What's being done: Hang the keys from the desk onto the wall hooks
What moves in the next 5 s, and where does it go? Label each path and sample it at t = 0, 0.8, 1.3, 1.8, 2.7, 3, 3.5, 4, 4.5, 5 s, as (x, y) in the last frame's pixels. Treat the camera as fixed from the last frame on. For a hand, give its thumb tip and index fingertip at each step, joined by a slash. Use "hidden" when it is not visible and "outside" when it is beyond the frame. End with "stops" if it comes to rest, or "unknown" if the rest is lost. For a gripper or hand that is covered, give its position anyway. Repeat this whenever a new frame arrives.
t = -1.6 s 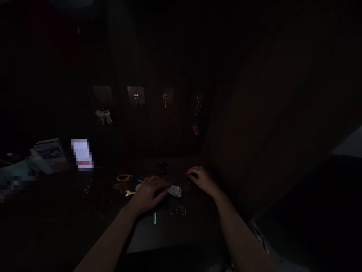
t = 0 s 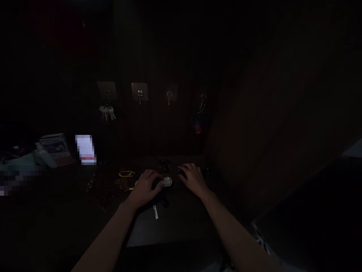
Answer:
metal key rings with red tag: (173, 189) (165, 165) (165, 166) (168, 164) (203, 140) (205, 129) (201, 124) (193, 126) (194, 134) (197, 134)
left hand: (162, 184)/(164, 180) (158, 176)/(161, 166) (160, 176)/(162, 178) (153, 168)/(161, 166) (155, 171)/(156, 169) (156, 172)/(156, 170) (156, 172)/(157, 170) (156, 172)/(157, 170) (150, 169)/(152, 167) (143, 168)/(145, 165)
right hand: (180, 174)/(177, 169) (168, 160)/(168, 160) (169, 159)/(169, 159) (175, 155)/(177, 157) (203, 127)/(207, 128) (205, 112)/(209, 111) (200, 110)/(204, 110) (203, 117)/(200, 119) (198, 132)/(195, 129) (179, 152)/(175, 150)

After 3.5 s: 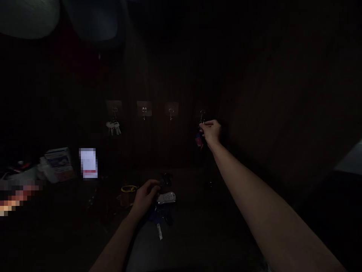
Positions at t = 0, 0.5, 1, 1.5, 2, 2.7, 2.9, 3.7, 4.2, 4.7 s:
metal key rings with red tag: (202, 138) (194, 139) (195, 147) stops
small black key: hidden hidden hidden hidden hidden hidden hidden (162, 186) (156, 177) (142, 158)
left hand: (159, 186)/(160, 184) (159, 186)/(160, 184) (154, 183)/(155, 181) (146, 182)/(148, 179) (147, 183)/(149, 180) (149, 184)/(150, 181) (149, 184)/(151, 182) (164, 185)/(164, 186) (155, 171)/(156, 174) (138, 157)/(141, 153)
right hand: (200, 125)/(204, 124) (203, 131)/(200, 132) (199, 145)/(196, 142) (181, 165)/(177, 163) (161, 181)/(157, 178) (166, 187)/(164, 188) (169, 183)/(168, 185) (164, 180)/(163, 182) (171, 174)/(171, 176) (176, 171)/(175, 174)

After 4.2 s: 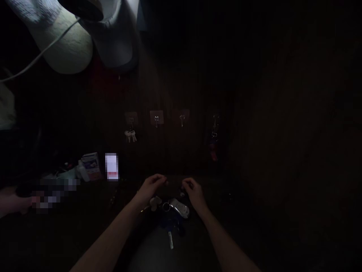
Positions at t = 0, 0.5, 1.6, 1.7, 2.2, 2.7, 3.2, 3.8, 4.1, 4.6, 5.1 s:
small black key: (167, 184) (154, 164) (158, 133) stops
left hand: (166, 177)/(167, 181) (150, 163)/(153, 159) (158, 135)/(160, 129) (156, 135)/(160, 131) (158, 147)/(160, 133) (159, 169)/(162, 159) (170, 202)/(173, 198) (166, 197)/(169, 201) (166, 196)/(168, 199) (168, 193)/(171, 198) (170, 195)/(173, 193)
right hand: (182, 181)/(183, 184) (188, 179)/(188, 181) (186, 181)/(186, 183) (186, 181)/(186, 183) (186, 181)/(186, 183) (186, 180)/(186, 183) (183, 188)/(180, 187) (183, 197)/(179, 197) (182, 201)/(179, 198) (178, 184)/(181, 185) (174, 186)/(178, 185)

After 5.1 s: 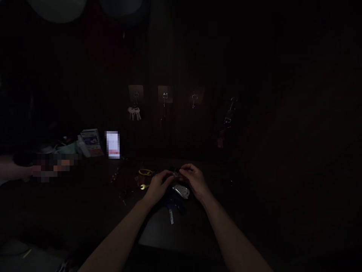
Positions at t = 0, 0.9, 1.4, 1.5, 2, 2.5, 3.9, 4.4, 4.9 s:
dark keychain with metal ring: (176, 174) (177, 171) (177, 172) (177, 171) (179, 172) (177, 168) (164, 122) stops
left hand: (174, 177)/(176, 176) (171, 173)/(172, 170) (169, 172)/(171, 169) (171, 174)/(172, 171) (174, 178)/(175, 171) (174, 171)/(175, 169) (163, 125)/(163, 123) (166, 151)/(166, 150) (165, 172)/(166, 169)
right hand: (180, 170)/(182, 169) (184, 165)/(187, 166) (185, 164)/(188, 165) (184, 164)/(187, 165) (182, 167)/(183, 167) (180, 169)/(180, 169) (193, 161)/(192, 164) (198, 162)/(198, 165) (197, 165)/(195, 166)

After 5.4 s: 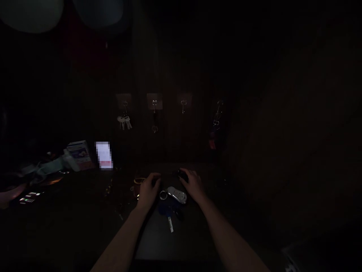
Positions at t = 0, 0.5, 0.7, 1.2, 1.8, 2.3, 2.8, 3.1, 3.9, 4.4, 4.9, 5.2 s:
silver fob keychain with white charm: (177, 195) (177, 195) (177, 195) (177, 195) (172, 189) (179, 193) (183, 189) stops
yellow carabiner with keys: (139, 181) (139, 181) (139, 181) (139, 181) (139, 181) (140, 180) (141, 180) (142, 180) (140, 177) (146, 178) (152, 178) (160, 182)
left hand: (160, 180)/(161, 176) (158, 180)/(160, 177) (160, 186)/(163, 185) (163, 192)/(163, 191) (160, 184)/(160, 184) (140, 175)/(144, 168) (138, 177)/(139, 171) (139, 179)/(142, 174) (139, 173)/(138, 170) (144, 172)/(142, 170) (149, 172)/(147, 169) (154, 174)/(154, 171)
right hand: (182, 179)/(179, 170) (188, 181)/(180, 171) (191, 180)/(181, 171) (188, 177)/(181, 173) (169, 191)/(166, 188) (172, 186)/(170, 184) (177, 181)/(175, 181) (181, 180)/(179, 179) (182, 178)/(179, 179) (180, 178)/(177, 179) (175, 178)/(171, 176) (168, 185)/(164, 176)

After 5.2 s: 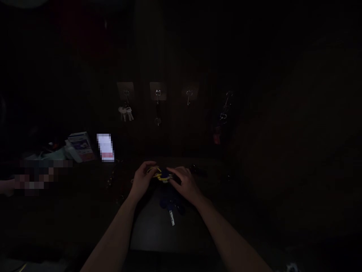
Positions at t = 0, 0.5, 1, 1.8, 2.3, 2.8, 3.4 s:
yellow carabiner with keys: (162, 176) (165, 169) (154, 143) (159, 107) (157, 110) (156, 113) (155, 113)
left hand: (156, 168)/(156, 164) (157, 168)/(160, 169) (156, 139)/(156, 143) (160, 98)/(161, 99) (157, 102)/(157, 102) (153, 110)/(157, 109) (146, 120)/(151, 119)
right hand: (170, 179)/(166, 169) (176, 172)/(173, 172) (178, 170)/(173, 172) (178, 169)/(174, 173) (178, 170)/(174, 173) (177, 170)/(174, 173) (175, 170)/(174, 173)

